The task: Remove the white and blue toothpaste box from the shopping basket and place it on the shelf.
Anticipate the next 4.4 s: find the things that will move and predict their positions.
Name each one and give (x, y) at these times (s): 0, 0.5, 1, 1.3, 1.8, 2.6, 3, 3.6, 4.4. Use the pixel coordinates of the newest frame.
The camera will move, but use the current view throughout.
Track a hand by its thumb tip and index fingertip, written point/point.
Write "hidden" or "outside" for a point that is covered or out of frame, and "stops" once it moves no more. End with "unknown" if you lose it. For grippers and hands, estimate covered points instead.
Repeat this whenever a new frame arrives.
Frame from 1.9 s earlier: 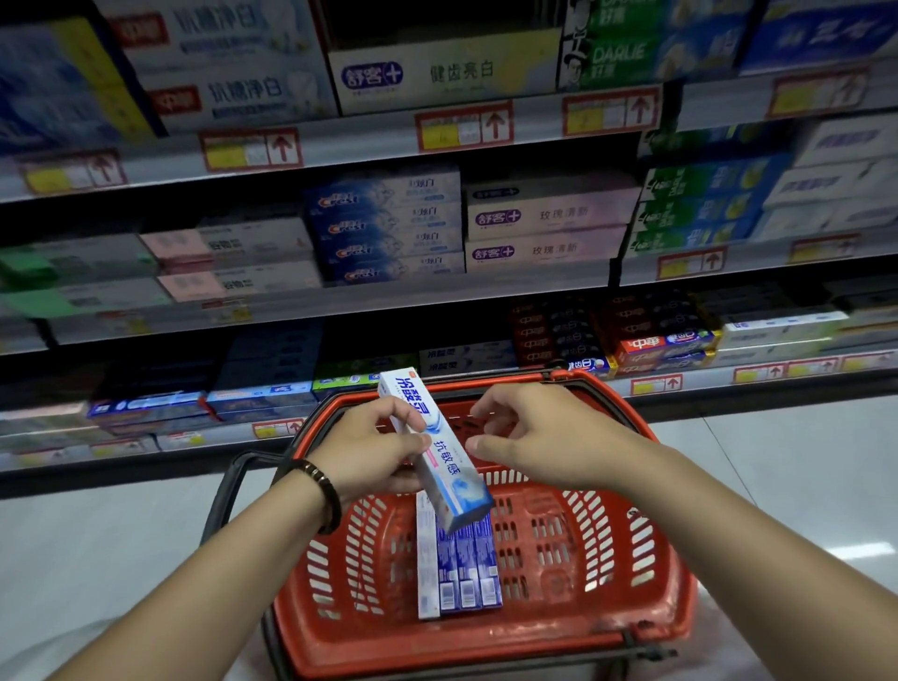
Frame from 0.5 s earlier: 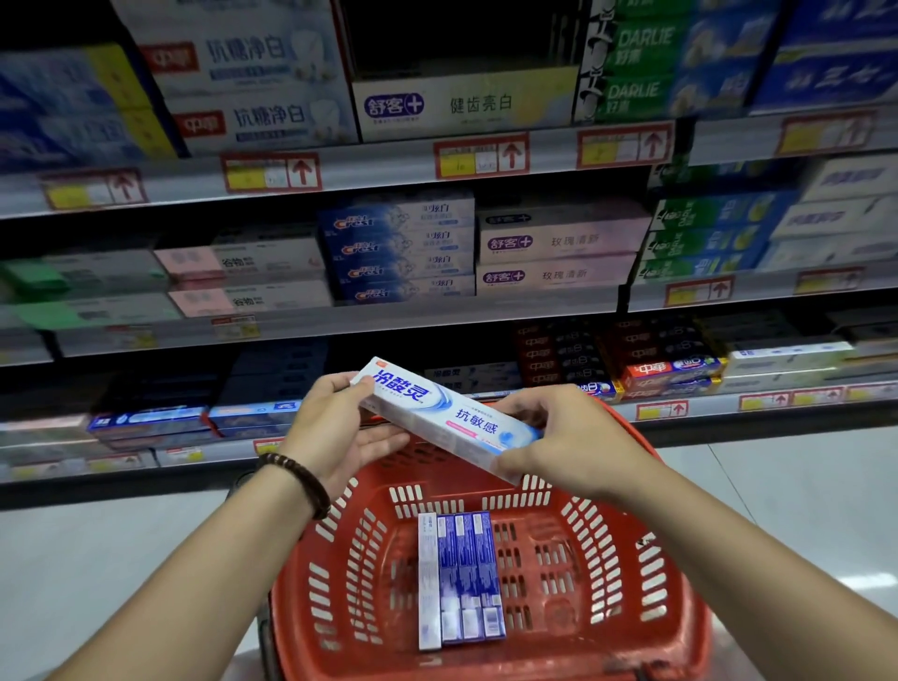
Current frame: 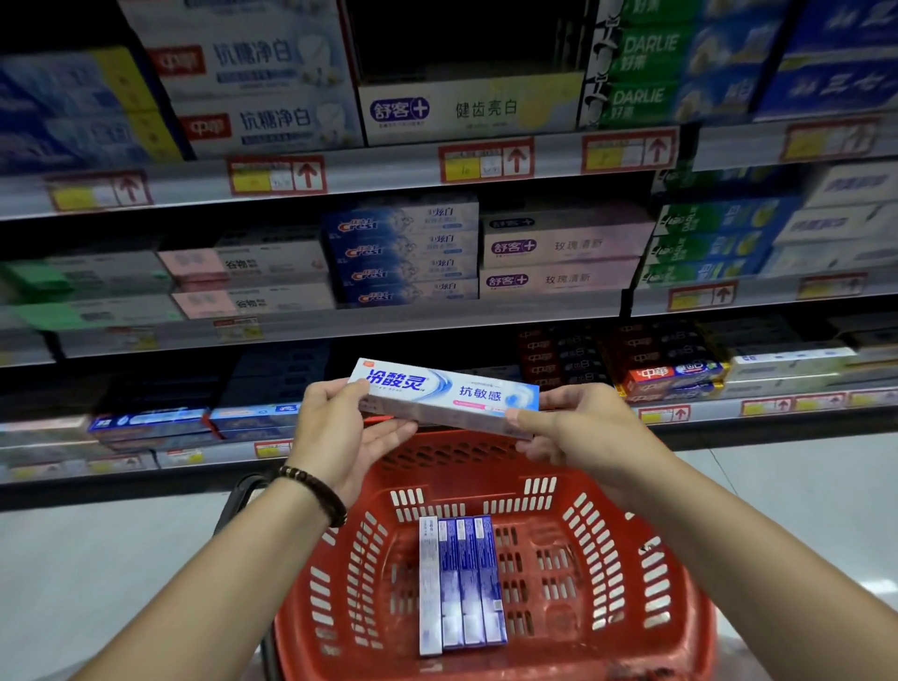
white and blue toothpaste box: (445, 397) (455, 382) (463, 376) (464, 366) (481, 352) (481, 363) (475, 371) stops
left hand: (368, 383)/(367, 381) (375, 376)/(372, 373) (386, 382)/(378, 372) (394, 374)/(391, 354) (419, 359)/(420, 349) (423, 372)/(424, 375) (424, 373)/(423, 380) stops
right hand: (504, 417)/(524, 410) (526, 386)/(535, 381) (538, 359)/(541, 357) (537, 356)/(540, 356) (548, 343)/(549, 349) (535, 349)/(544, 354) (526, 355)/(530, 360) (523, 361)/(524, 360) (519, 361)/(522, 361)

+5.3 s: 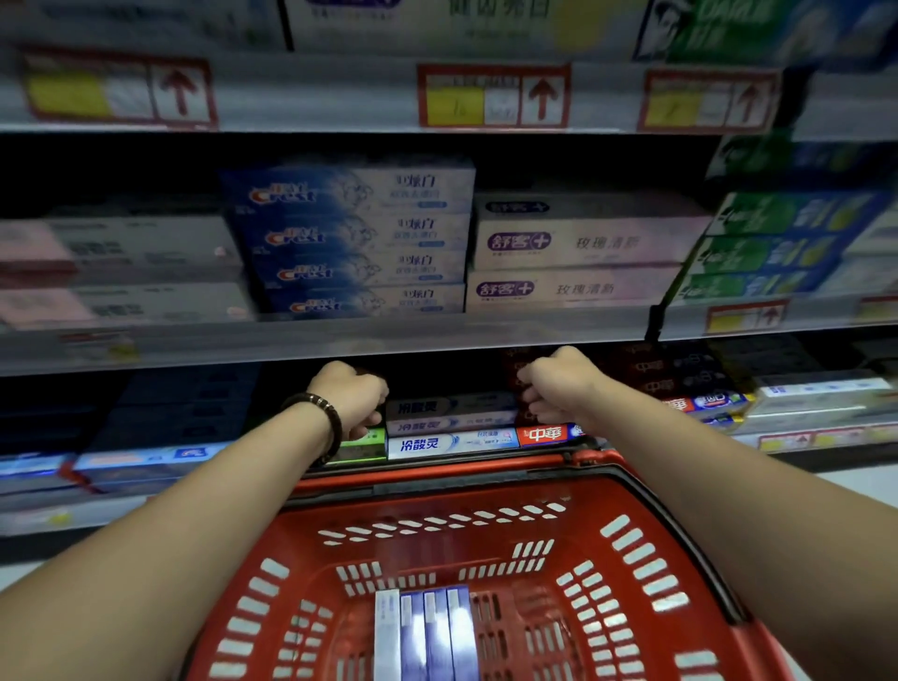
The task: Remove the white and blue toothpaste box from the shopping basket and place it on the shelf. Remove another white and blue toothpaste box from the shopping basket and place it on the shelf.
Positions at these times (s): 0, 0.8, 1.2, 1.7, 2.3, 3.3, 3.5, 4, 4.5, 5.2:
white and blue toothpaste box: (387, 639) (387, 639) (387, 639) (387, 639) (387, 639) (377, 677) (370, 675) (372, 649) (392, 621) (403, 499)
left hand: (380, 394)/(381, 400) (370, 478)/(382, 486) (358, 570)/(376, 567) (375, 675)/outside (412, 668)/(389, 650) outside/(385, 652) (401, 676)/(385, 649) (392, 678)/(381, 669) (427, 678)/(407, 663) (442, 538)/(413, 516)
right hand: (527, 383)/(527, 380) (568, 435)/(548, 435) (527, 523)/(519, 522) (519, 584)/(513, 588) (511, 600)/(502, 613) (503, 567)/(496, 586) (504, 560)/(498, 579) (507, 546)/(504, 567) (501, 564)/(499, 580) outside/(503, 625)

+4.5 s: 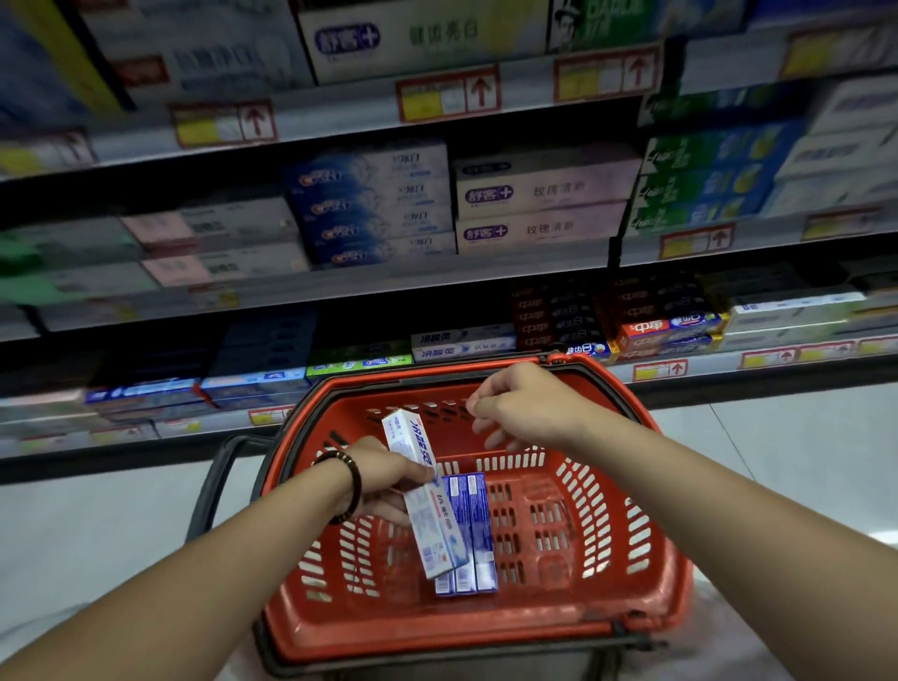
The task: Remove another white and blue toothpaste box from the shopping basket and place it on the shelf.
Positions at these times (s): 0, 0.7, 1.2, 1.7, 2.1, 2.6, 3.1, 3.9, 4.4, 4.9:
white and blue toothpaste box: (425, 493) (414, 391) (422, 378) (430, 370) (421, 352) (429, 339) (430, 332) (438, 317) (438, 313) (451, 310)
left hand: (432, 482)/(422, 482) (429, 382)/(416, 381) (377, 325)/(384, 355) (371, 344)/(371, 358) (362, 337)/(358, 348) (365, 338)/(362, 340) (361, 330)/(358, 329) (361, 310)/(366, 314) (364, 306)/(369, 308) (386, 309)/(391, 313)
right hand: (469, 401)/(468, 411) (466, 456)/(470, 435) (487, 431)/(485, 409) (500, 423)/(500, 392) (497, 361)/(507, 370) (516, 345)/(520, 343) (515, 335)/(517, 331) (522, 289)/(521, 311) (524, 293)/(521, 302) (531, 297)/(528, 301)

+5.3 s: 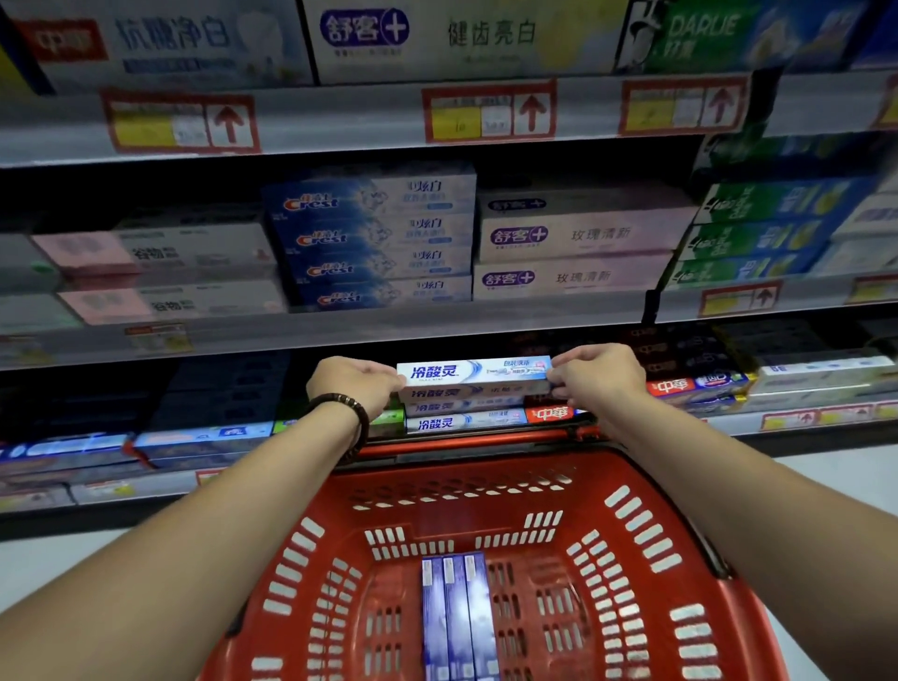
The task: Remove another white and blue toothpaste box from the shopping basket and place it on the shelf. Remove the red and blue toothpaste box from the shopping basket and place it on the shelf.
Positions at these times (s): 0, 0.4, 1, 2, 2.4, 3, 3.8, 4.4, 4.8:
white and blue toothpaste box: (473, 379) (474, 394) (470, 408) stops
left hand: (406, 375)/(400, 379) (398, 404)/(401, 411) (406, 411)/(404, 421) (410, 407)/(407, 416) (395, 382)/(395, 392) (406, 395)/(419, 400) (417, 555)/(422, 569) (425, 622)/(422, 635) (433, 643)/(424, 632)
right hand: (551, 370)/(552, 370) (544, 382)/(546, 379) (530, 389)/(527, 394) (528, 389)/(524, 407) (542, 370)/(540, 375) (552, 383)/(549, 400) (528, 502)/(525, 513) (517, 535)/(516, 549) (513, 535)/(511, 550)

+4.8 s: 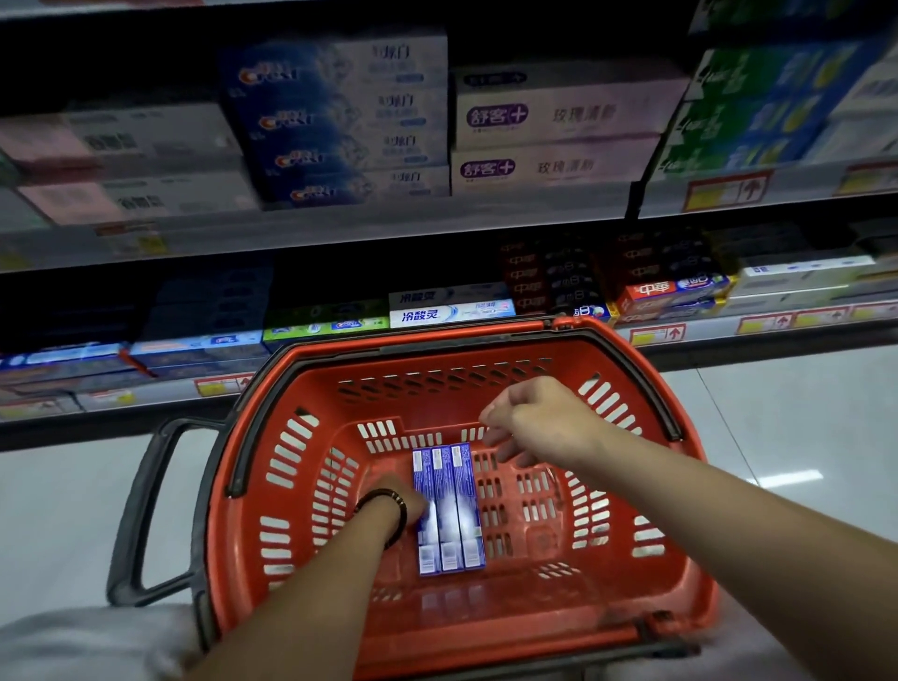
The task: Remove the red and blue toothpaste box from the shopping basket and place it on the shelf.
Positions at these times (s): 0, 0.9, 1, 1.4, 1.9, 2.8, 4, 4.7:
red and blue toothpaste box: (425, 511) (425, 511) (425, 511) (425, 511) (438, 516) (430, 516) (439, 447) (413, 351)
left hand: (422, 513)/(414, 506) (446, 511)/(433, 514) (450, 508)/(430, 511) (450, 508)/(434, 508) (440, 511)/(428, 503) (437, 502)/(423, 492) (434, 436)/(416, 427) (367, 330)/(359, 336)
right hand: (488, 413)/(486, 426) (485, 397)/(482, 409) (485, 397)/(482, 410) (484, 393)/(481, 406) (486, 390)/(482, 403) (488, 384)/(485, 395) (476, 388)/(479, 402) (498, 373)/(488, 368)

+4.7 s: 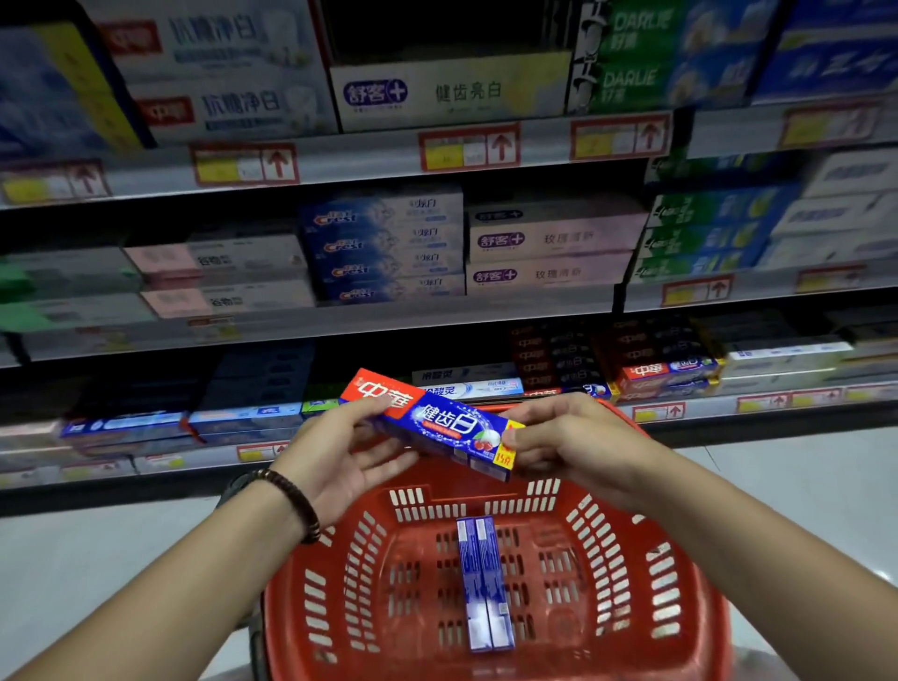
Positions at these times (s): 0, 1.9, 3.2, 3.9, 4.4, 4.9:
red and blue toothpaste box: (432, 423) hidden hidden (518, 386) (539, 377) (562, 338)

